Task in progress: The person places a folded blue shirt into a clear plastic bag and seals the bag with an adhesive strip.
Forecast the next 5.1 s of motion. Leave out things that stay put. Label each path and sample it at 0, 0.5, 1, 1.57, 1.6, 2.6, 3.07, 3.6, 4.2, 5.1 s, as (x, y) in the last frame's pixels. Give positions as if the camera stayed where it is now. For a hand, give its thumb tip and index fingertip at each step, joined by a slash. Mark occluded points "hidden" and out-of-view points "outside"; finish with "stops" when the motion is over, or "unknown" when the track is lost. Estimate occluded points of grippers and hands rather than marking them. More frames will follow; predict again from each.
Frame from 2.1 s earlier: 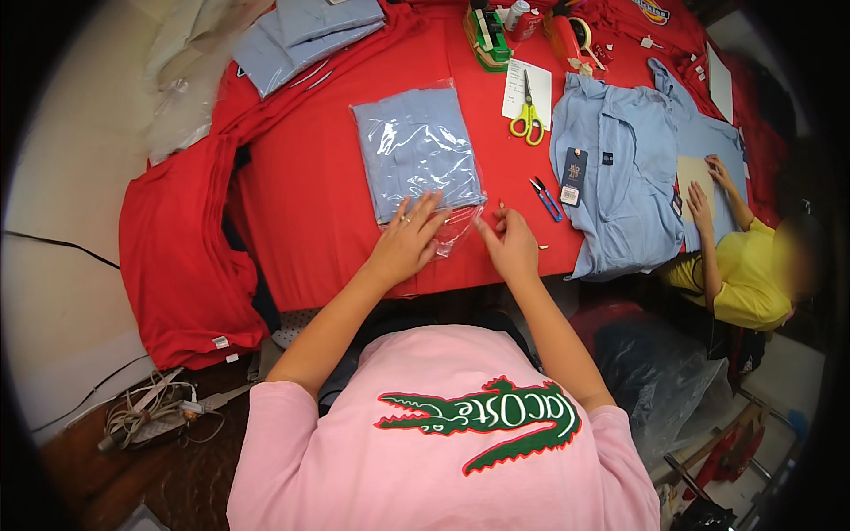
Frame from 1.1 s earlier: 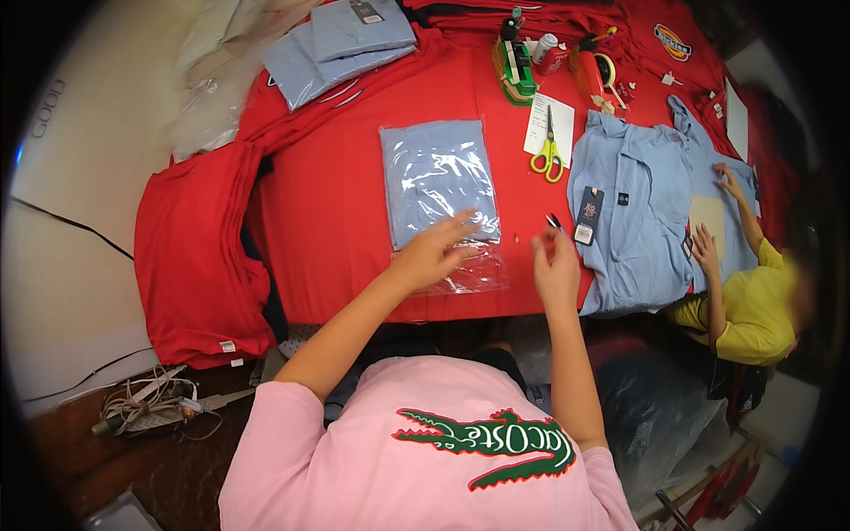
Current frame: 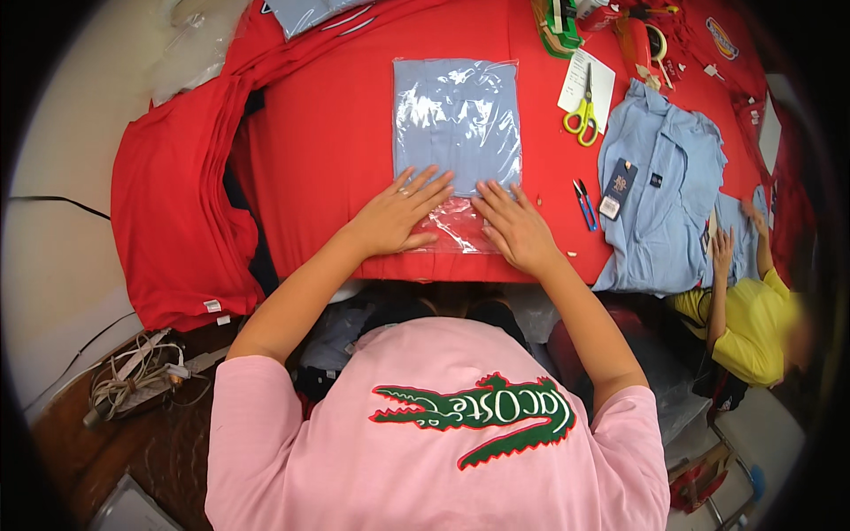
blue shirt packed in clear plastic bag: (457, 129) (457, 135) (458, 138) (459, 138) (460, 138) (455, 138) (454, 136) (457, 137) (462, 145) (464, 156)
left hand: (437, 221)/(451, 179) (496, 205)/(512, 172) (495, 206)/(513, 174) (498, 208)/(514, 173) (497, 208)/(514, 173) (495, 204)/(512, 170) (492, 203)/(508, 169) (494, 221)/(512, 171) (490, 231)/(512, 184) (405, 228)/(412, 218)
right hand: (485, 223)/(476, 188) (476, 248)/(478, 240) (479, 270)/(474, 255) (443, 260)/(437, 244) (444, 262)/(438, 248) (418, 262)/(432, 247) (428, 284)/(423, 278) (515, 267)/(512, 256) (512, 278)/(509, 266) (531, 253)/(531, 250)

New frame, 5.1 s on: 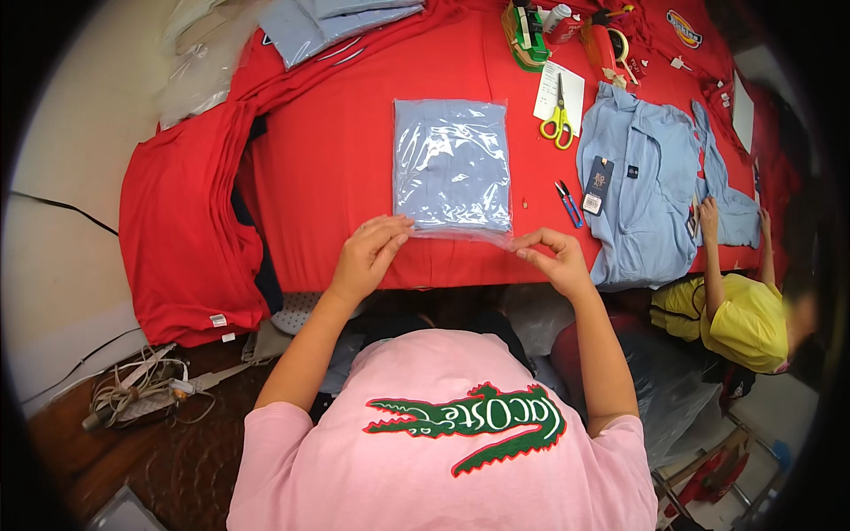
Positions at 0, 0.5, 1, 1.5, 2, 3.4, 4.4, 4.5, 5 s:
blue shirt packed in clear plastic bag: (452, 166) (451, 160) (449, 160) (446, 156) (442, 153) (445, 193) outside stops
left hand: (401, 235)/(407, 227) (404, 167)/(406, 184) (404, 175)/(402, 181) (442, 181)/(446, 154) (453, 169)/(449, 137) (407, 214)/(402, 202) (378, 33)/outside (377, 38)/outside (241, 71)/(229, 70)
right hand: (522, 251)/(521, 249) (510, 166)/(507, 169) (513, 168)/(514, 171) (490, 171)/(497, 146) (461, 171)/(462, 140) (499, 200)/(492, 178) (484, 214)/(484, 201) (485, 211)/(485, 197) (470, 205)/(468, 194)

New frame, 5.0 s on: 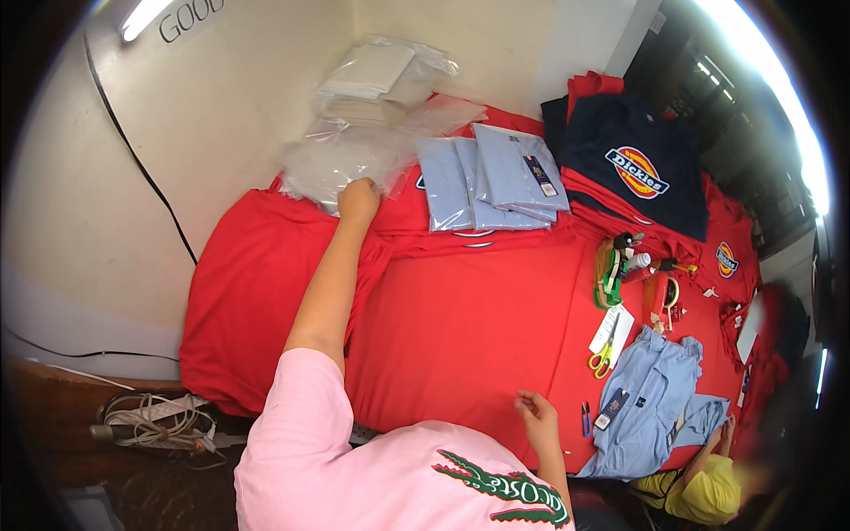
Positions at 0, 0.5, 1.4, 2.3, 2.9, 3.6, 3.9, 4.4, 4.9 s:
clear plastic bag: (348, 166) (466, 260) (593, 475) outside outside (516, 498) (499, 504) (512, 478) hidden
left hand: (377, 188)/(365, 177) (455, 278)/(461, 282) (576, 487)/(588, 453) outside outside (481, 522)/(476, 511) (477, 506)/(468, 501) (490, 475)/(492, 468) (465, 459)/(460, 456)
right hand: (517, 405)/(518, 395) (506, 380)/(544, 332) (626, 476)/(618, 475) (631, 528)/(630, 511) outside (528, 526)/(528, 519) (519, 511)/(516, 506) (527, 482)/(526, 483) (509, 463)/(512, 462)

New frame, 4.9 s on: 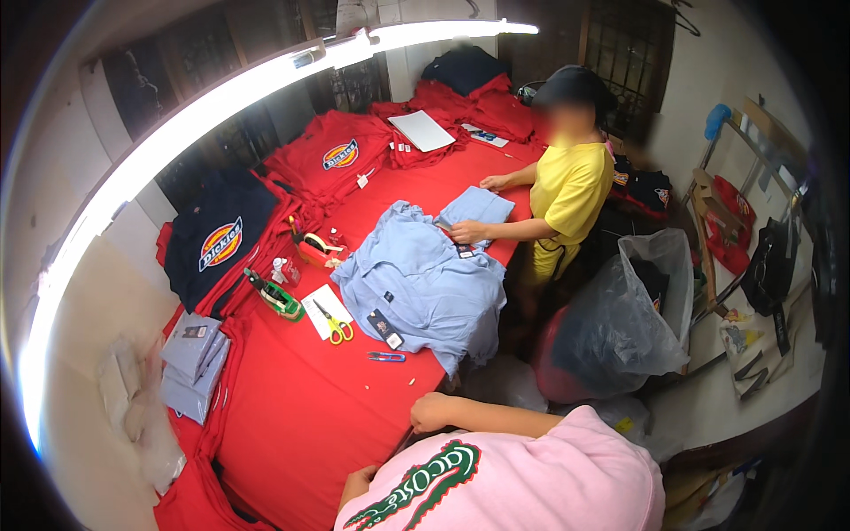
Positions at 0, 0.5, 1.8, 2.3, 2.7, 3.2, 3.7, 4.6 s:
right hand: (416, 434)/(423, 429) (427, 448)/(434, 444) (434, 447)/(439, 443) (438, 448)/(442, 444) (442, 449)/(445, 445) (441, 447)/(445, 444) (440, 448)/(445, 445) (456, 436)/(459, 434)

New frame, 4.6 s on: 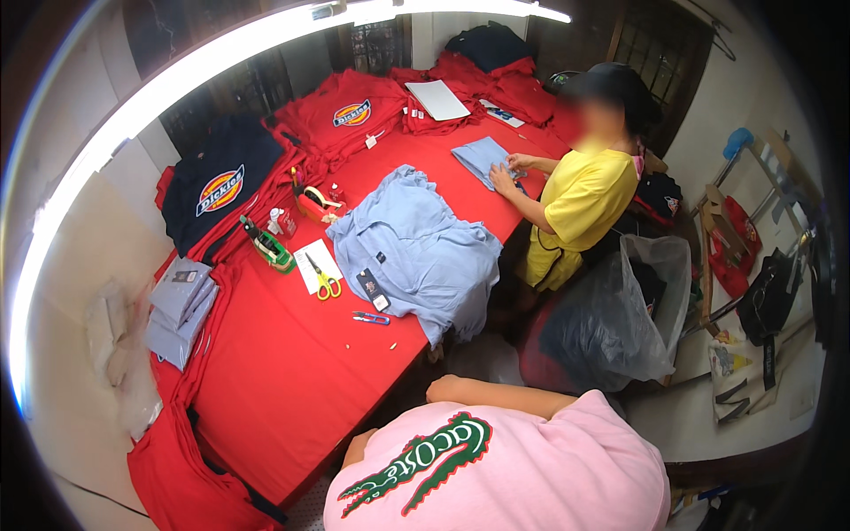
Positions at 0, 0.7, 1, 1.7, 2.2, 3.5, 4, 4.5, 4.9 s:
clear plastic bag: hidden hidden hidden hidden hidden (440, 428) (393, 425) (378, 392) (398, 428)
folded blue shirt with hang tag: (486, 161) (486, 161) (486, 161) (486, 161) (486, 161) (486, 161) (486, 161) (327, 344) (352, 376)
left hand: (387, 441)/(391, 440) (427, 436)/(426, 437) (442, 433)/(439, 434) (443, 432)/(437, 430) (438, 438)/(432, 437) (424, 455)/(421, 456) (372, 445)/(371, 451) (330, 375)/(313, 379) (349, 412)/(330, 408)
right hand: (432, 408)/(435, 406) (477, 404)/(475, 404) (490, 405)/(485, 405) (489, 404)/(485, 404) (484, 406)/(481, 407) (470, 412)/(469, 413) (414, 395)/(415, 398) (384, 355)/(384, 352) (420, 397)/(418, 396)

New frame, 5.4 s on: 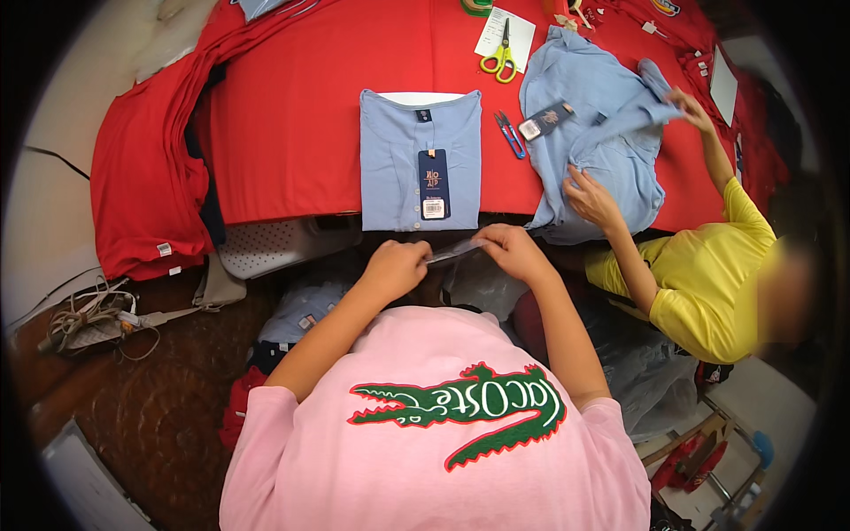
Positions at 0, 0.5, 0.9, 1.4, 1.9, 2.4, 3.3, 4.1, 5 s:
clear plastic bag: (449, 263) (437, 240) (423, 244) (413, 242) (412, 234) (436, 241) (414, 234) (412, 235) (413, 215)
left hand: (424, 264)/(427, 253) (396, 241)/(388, 233) (365, 237)/(364, 236) (348, 201)/(350, 201) (352, 186)/(350, 180) (402, 232)/(400, 225) (352, 217)/(349, 218) (357, 186)/(353, 182) (364, 173)/(360, 171)
right hand: (482, 244)/(477, 240) (481, 204)/(481, 197) (478, 207)/(480, 201) (472, 211)/(478, 203) (476, 210)/(479, 202) (480, 213)/(483, 207) (472, 203)/(471, 199) (468, 198)/(472, 194) (479, 185)/(483, 182)

